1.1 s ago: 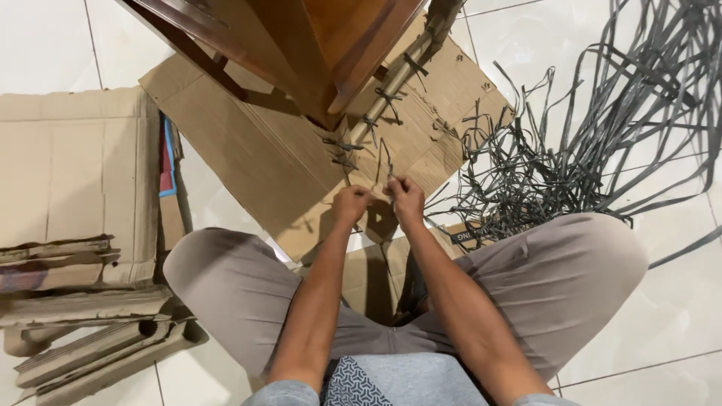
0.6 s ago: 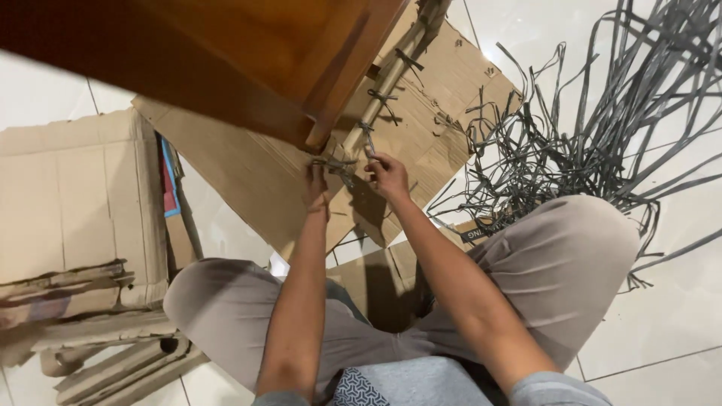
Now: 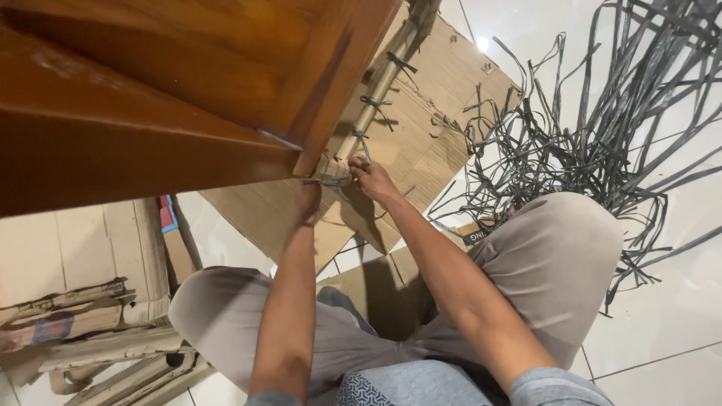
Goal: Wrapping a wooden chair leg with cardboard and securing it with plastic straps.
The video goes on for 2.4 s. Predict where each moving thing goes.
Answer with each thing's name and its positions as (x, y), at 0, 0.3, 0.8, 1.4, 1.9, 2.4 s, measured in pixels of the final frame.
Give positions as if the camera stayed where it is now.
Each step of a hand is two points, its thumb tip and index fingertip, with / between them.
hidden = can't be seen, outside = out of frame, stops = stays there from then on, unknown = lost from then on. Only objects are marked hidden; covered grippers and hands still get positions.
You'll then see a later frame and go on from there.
short dark plastic strap: (341, 178) (328, 172) (345, 182) (347, 187) (346, 188) (343, 182)
left hand: (311, 172)/(311, 166) (304, 168)/(303, 165) (331, 178)/(329, 182) (340, 175)/(335, 181) (347, 180)/(341, 180) (345, 187)/(340, 187)
right hand: (347, 170)/(346, 172) (356, 164)/(353, 157) (356, 182)/(353, 181) (348, 196)/(346, 196) (345, 200)/(343, 200) (344, 190)/(344, 190)

